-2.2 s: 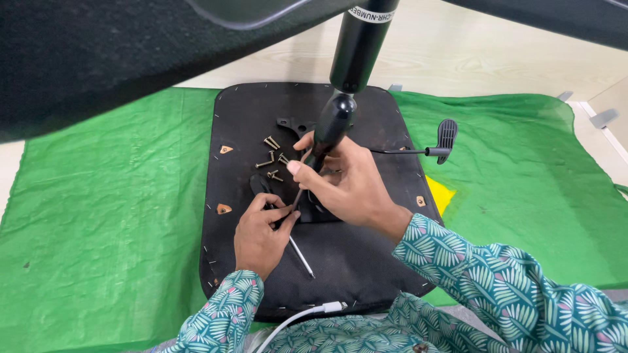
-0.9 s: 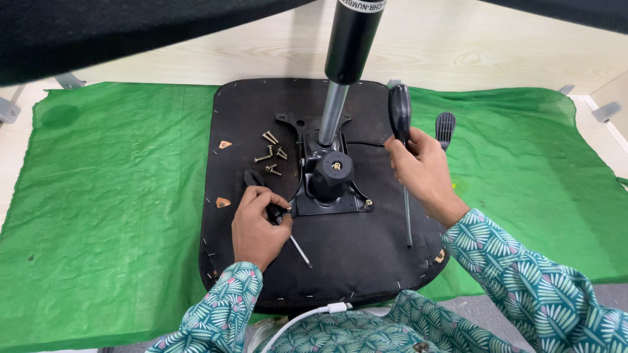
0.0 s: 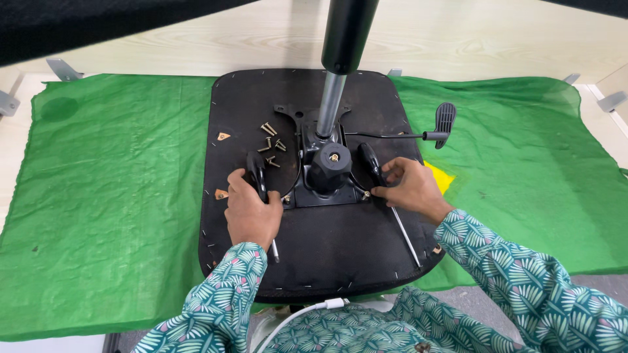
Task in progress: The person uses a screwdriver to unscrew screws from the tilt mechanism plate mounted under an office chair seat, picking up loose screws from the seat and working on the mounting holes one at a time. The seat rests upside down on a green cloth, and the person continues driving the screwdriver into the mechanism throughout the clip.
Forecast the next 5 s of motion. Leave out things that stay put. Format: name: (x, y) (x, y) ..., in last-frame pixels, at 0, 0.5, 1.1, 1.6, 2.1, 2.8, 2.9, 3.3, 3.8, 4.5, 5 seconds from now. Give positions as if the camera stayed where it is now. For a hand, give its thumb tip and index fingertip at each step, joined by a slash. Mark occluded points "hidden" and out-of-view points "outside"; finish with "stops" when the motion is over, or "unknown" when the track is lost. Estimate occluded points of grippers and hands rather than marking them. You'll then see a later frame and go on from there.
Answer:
short black-handled screwdriver: (263, 199) (289, 195) (318, 174) (315, 163) (291, 164) (276, 157) (270, 158) (250, 155) (233, 151) (223, 156) (220, 155)
brass screw: (271, 160) (271, 160) (271, 160) hidden hidden hidden (236, 189) (222, 187) (227, 192) stops
left hand: (272, 191)/(240, 171) (293, 206)/(275, 170) (265, 172)/(263, 157) (271, 181)/(277, 166) (278, 193)/(276, 187) (242, 188)/(240, 187) (247, 193)/(237, 183) (224, 189)/(220, 177) (230, 193)/(225, 186) stops
right hand: (377, 192)/(386, 175) (344, 169)/(342, 185) (318, 159)/(314, 159) (316, 145)/(314, 145) (290, 144)/(292, 144) (287, 140)/(290, 134) (276, 140)/(280, 132) (255, 137)/(261, 130) (231, 135)/(241, 130) (219, 142)/(232, 134) (215, 153)/(228, 128)

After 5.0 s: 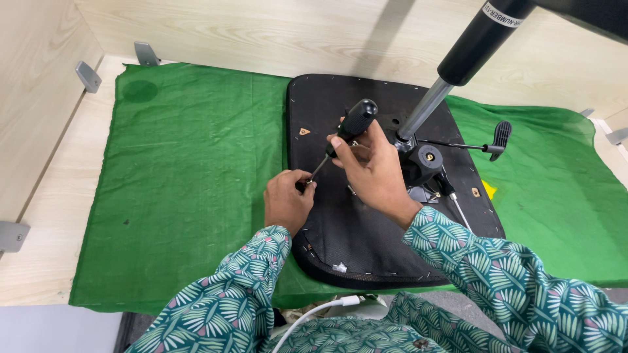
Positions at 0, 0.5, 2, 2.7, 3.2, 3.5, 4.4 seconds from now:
short black-handled screwdriver: (336, 145) (330, 140) (332, 145) (342, 195) (341, 206) (350, 203) (350, 203)
left hand: (313, 183)/(308, 178) (314, 182)/(308, 174) (311, 183)/(310, 179) (318, 187)/(307, 168) (326, 199)/(327, 190) (333, 200)/(330, 192) (458, 213)/(451, 209)
right hand: (335, 142)/(343, 122) (320, 145)/(335, 131) (317, 149)/(329, 148) (333, 190)/(350, 164) (334, 204)/(345, 183) (340, 207)/(349, 186) (452, 181)/(455, 182)

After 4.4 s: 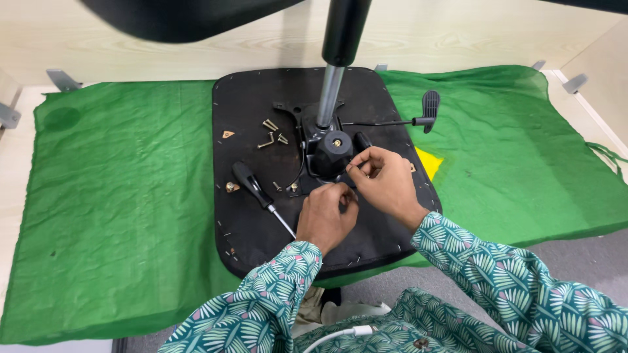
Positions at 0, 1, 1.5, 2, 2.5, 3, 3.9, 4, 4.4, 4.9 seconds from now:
long black-handled screwdriver: (365, 147) (387, 171) (399, 172) (383, 150) (325, 139) (250, 137) (224, 142) (224, 140) (222, 133) (200, 138)
left hand: (355, 200)/(351, 197) (394, 204)/(380, 184) (386, 198)/(375, 182) (338, 182)/(333, 173) (273, 189)/(263, 175) (237, 195)/(225, 182) (231, 187)/(227, 184) stops
right hand: (349, 168)/(354, 168) (378, 169)/(385, 159) (390, 164)/(406, 154) (372, 144)/(377, 131) (322, 114)/(324, 99) (243, 126)/(257, 109) (231, 138)/(227, 112) (229, 136)/(224, 114) (229, 133)/(222, 108) (195, 147)/(190, 128)

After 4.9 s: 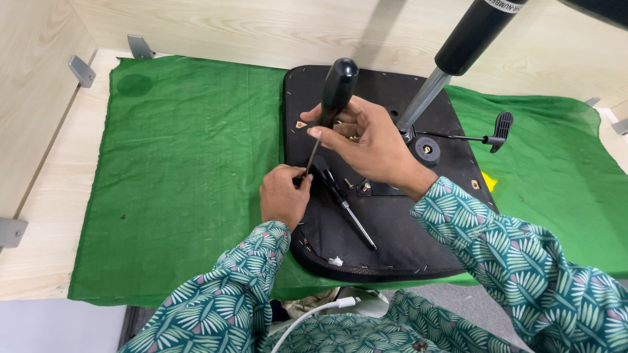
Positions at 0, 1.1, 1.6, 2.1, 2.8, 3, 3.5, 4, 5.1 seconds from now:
long black-handled screwdriver: (325, 125) (330, 129) (333, 127) (327, 119) (321, 128) (321, 129) (323, 129) (327, 130) (362, 182)
left hand: (309, 175)/(304, 173) (310, 176)/(305, 175) (310, 179)/(305, 176) (310, 177)/(305, 175) (308, 177)/(304, 176) (309, 177)/(304, 175) (308, 176)/(305, 176) (311, 178)/(304, 174) (326, 181)/(313, 178)
right hand: (315, 133)/(312, 114) (318, 136)/(327, 117) (318, 129)/(332, 119) (323, 128)/(323, 110) (309, 135)/(308, 117) (313, 136)/(315, 120) (307, 135)/(318, 121) (309, 134)/(324, 127) (351, 181)/(362, 173)

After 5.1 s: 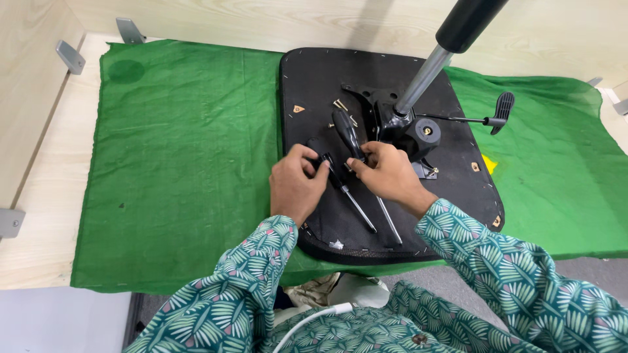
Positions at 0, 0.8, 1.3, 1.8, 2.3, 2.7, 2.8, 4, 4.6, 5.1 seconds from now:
long black-handled screwdriver: (362, 163) (354, 185) stops
short black-handled screwdriver: (339, 182) (336, 188) (369, 190) (433, 167) (501, 137) (502, 136) (498, 138) (482, 137) (478, 143) (478, 141)
left hand: (326, 163)/(313, 160) (340, 174)/(329, 193) (380, 186)/(364, 189) (403, 164)/(403, 182) (434, 179)/(431, 173) (435, 177)/(430, 170) stops
right hand: (351, 163)/(362, 155) (352, 190)/(356, 170) (350, 168)/(354, 177) (438, 135)/(432, 144) (521, 112)/(511, 113) (522, 114)/(509, 116) (514, 119)/(503, 118) (476, 141)/(477, 119) (465, 145)/(475, 136) (469, 145)/(465, 141)

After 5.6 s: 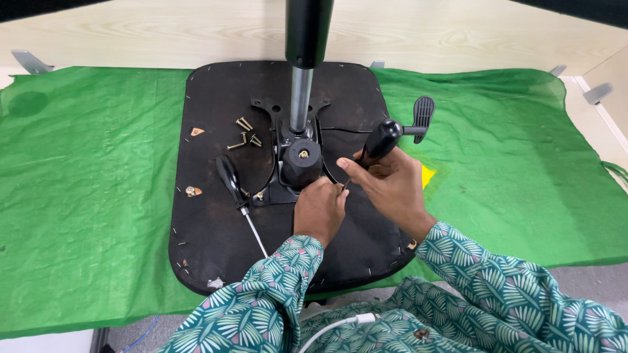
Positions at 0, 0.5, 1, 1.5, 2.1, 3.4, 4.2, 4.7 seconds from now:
short black-handled screwdriver: (365, 160) (362, 156) (366, 148) (368, 151) (366, 149) (362, 148) (371, 178) (366, 176)
right hand: (347, 164)/(357, 159) (350, 165)/(354, 154) (353, 157)/(355, 140) (353, 159)/(359, 149) (356, 163)/(352, 149) (350, 155)/(352, 149) (354, 189)/(366, 190) (354, 181)/(355, 186)

